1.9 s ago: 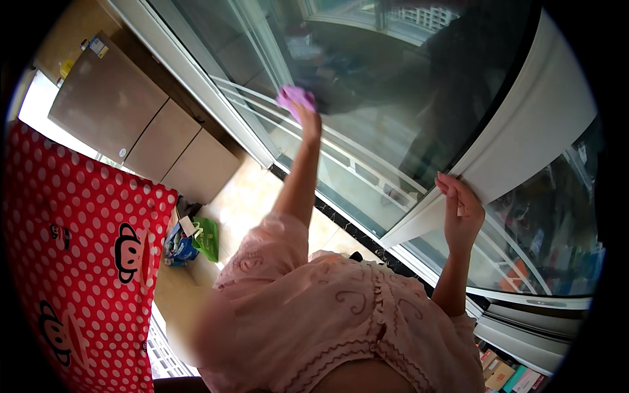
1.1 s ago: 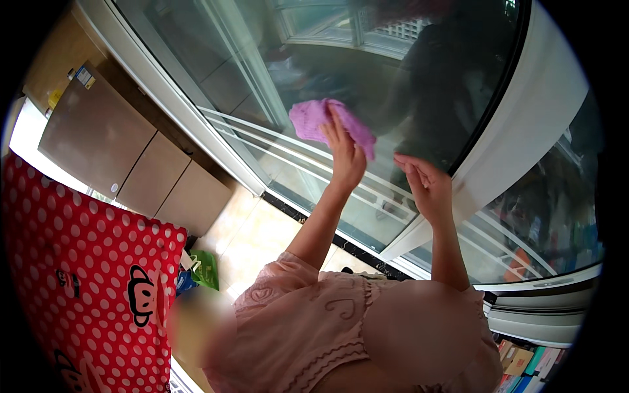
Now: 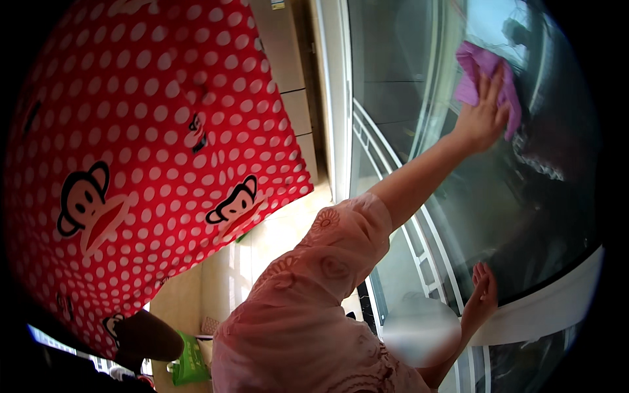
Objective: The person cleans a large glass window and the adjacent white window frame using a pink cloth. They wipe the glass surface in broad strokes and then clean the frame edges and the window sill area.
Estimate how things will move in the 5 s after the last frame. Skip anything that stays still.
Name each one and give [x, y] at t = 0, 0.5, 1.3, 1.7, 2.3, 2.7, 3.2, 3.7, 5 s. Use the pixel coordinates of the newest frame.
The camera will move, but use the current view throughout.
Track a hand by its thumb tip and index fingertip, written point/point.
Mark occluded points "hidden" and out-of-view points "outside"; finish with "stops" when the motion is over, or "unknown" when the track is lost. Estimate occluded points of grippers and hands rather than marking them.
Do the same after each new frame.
pink cloth: [487, 79] [435, 143] [498, 191] [464, 112] [438, 223] [491, 175] [432, 140] [524, 183] [560, 56]
left hand: [505, 115]/[491, 72] [452, 164]/[443, 128] [501, 246]/[513, 207] [482, 148]/[479, 120] [457, 242]/[449, 216] [501, 222]/[512, 193] [445, 163]/[451, 144] [522, 242]/[541, 220] unknown
right hand: [485, 275]/[483, 264] [483, 268]/[481, 255] [479, 268]/[481, 262] [489, 267]/[485, 261] [491, 268]/[485, 265] [487, 270]/[480, 269] [488, 267]/[482, 265] [481, 270]/[477, 266] [506, 238]/[504, 230]

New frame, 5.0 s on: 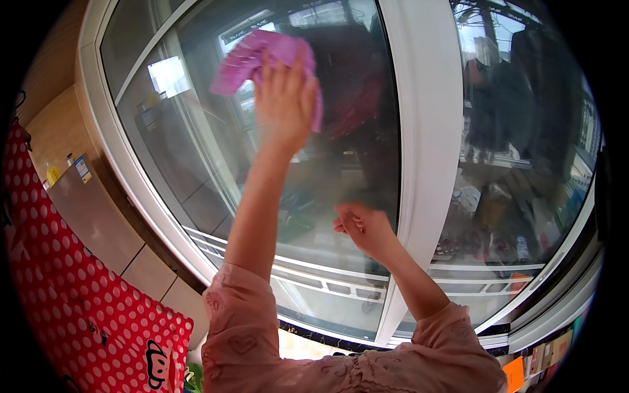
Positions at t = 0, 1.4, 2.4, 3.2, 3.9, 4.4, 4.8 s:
pink cloth: [270, 61] [323, 211] [323, 254] [468, 311] [533, 245] [532, 226] [530, 225]
white-framed sliding glass door with handle: [511, 167] [511, 167] [511, 167] [511, 167] [511, 167] [511, 167] [523, 157]
left hand: [312, 86]/[302, 58] [362, 234]/[351, 212] [358, 267]/[347, 249] [461, 314]/[475, 286] [523, 243]/[527, 235] [527, 244]/[526, 238] [520, 236]/[521, 240]
right hand: [344, 216]/[339, 212] [361, 231]/[347, 229] [346, 267]/[339, 266] [467, 315]/[467, 306] [541, 258]/[547, 243] [541, 232]/[539, 225] [546, 241]/[546, 227]

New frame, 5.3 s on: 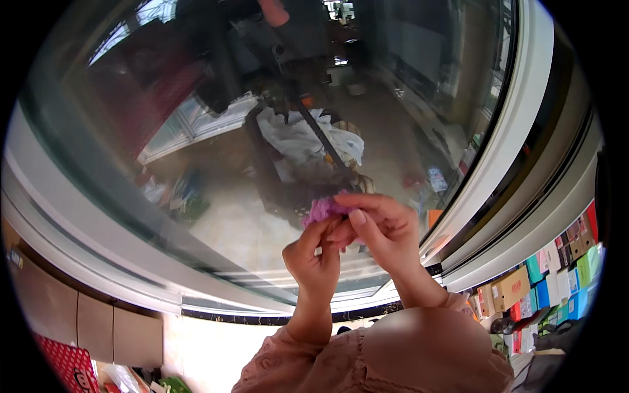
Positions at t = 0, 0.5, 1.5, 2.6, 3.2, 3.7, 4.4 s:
pink cloth: [325, 210] [341, 259] [323, 189] [355, 239] [359, 222] [368, 225] [369, 245]
white-framed sliding glass door with handle: [290, 128] [302, 139] [286, 135] [286, 202] [295, 199] [285, 200] [292, 201]
left hand: [333, 230]/[333, 221] [342, 266]/[347, 258] [325, 196]/[328, 192] [344, 248]/[344, 246] [350, 235]/[352, 235] [362, 235]/[364, 234] [364, 253]/[366, 251]
right hand: [355, 217]/[337, 201] [361, 256]/[351, 256] [351, 181]/[337, 173] [350, 253]/[347, 258] [365, 222]/[362, 240] [373, 227]/[371, 238] [373, 245]/[373, 253]

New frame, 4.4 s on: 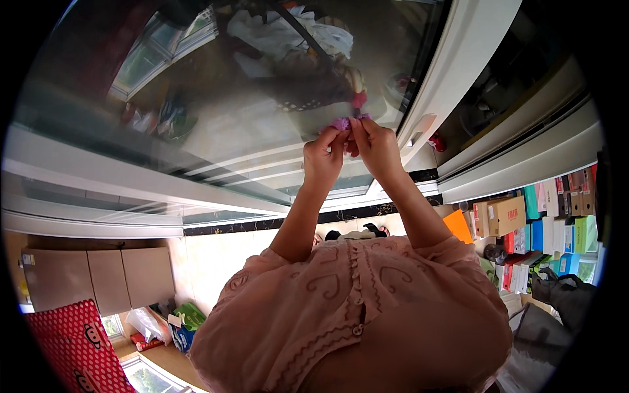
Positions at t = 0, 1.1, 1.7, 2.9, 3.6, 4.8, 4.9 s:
pink cloth: [347, 124] [288, 138] [245, 125] [245, 146] [215, 137] [307, 139] [310, 142]
white-framed sliding glass door with handle: [260, 84] [262, 91] [240, 95] [253, 102] [249, 109] [245, 105] [244, 97]
left hand: [343, 133]/[345, 131] [281, 145]/[286, 143] [243, 139]/[244, 135] [240, 153]/[243, 150] [212, 147]/[216, 146] [301, 149]/[302, 147] [306, 147]/[307, 143]
right hand: [350, 123]/[353, 133] [290, 136]/[301, 142] [245, 128]/[258, 136] [242, 146]/[252, 153] [212, 142]/[221, 144] [305, 144]/[314, 148] [312, 143]/[319, 146]

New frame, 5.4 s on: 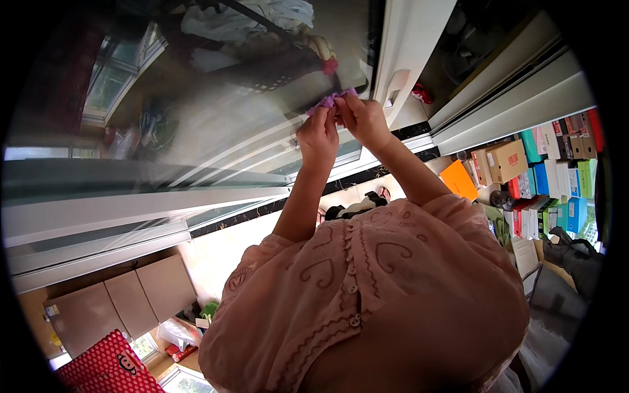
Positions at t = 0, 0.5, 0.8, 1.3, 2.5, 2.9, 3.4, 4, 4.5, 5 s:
pink cloth: [331, 100] [351, 67] [355, 83] [365, 73] [367, 40] [367, 70] [359, 3] outside outside outside
white-framed sliding glass door with handle: [211, 88] [223, 84] [223, 76] [219, 82] [161, 37] stops
left hand: [331, 110]/[331, 106] [344, 87]/[347, 78] [350, 92]/[352, 88] [360, 87]/[363, 82] [363, 50]/[363, 50] [362, 77]/[363, 71] [356, 19]/[353, 15] outside outside [370, 15]/[367, 12]
right hand: [337, 102]/[342, 105] [355, 83]/[361, 85] [359, 86]/[367, 95] [369, 82]/[376, 90] [370, 42]/[381, 58] [370, 71]/[377, 81] [365, 6]/[381, 24] outside outside/[384, 5] [375, 13]/[385, 27]

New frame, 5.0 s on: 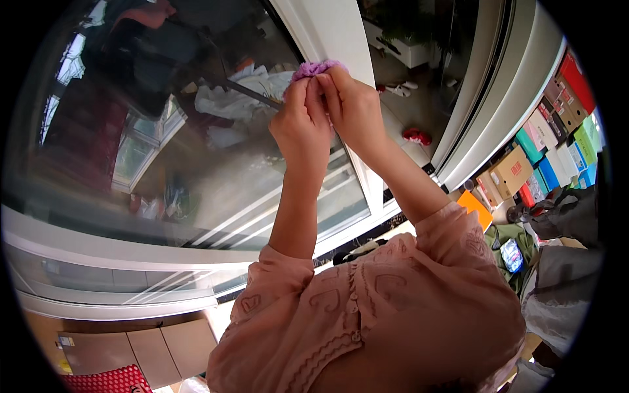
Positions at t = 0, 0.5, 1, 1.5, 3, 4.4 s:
pink cloth: [314, 71] [344, 148] [337, 137] [349, 152] [362, 153] [365, 168]
left hand: [316, 88]/[314, 86] [340, 157]/[340, 154] [332, 147]/[333, 142] [344, 160]/[345, 154] [357, 162]/[357, 160] [362, 173]/[361, 176]
right hand: [320, 85]/[331, 94] [345, 156]/[350, 158] [338, 151]/[344, 150] [350, 163]/[354, 162] [359, 161]/[364, 163] [365, 171]/[366, 178]

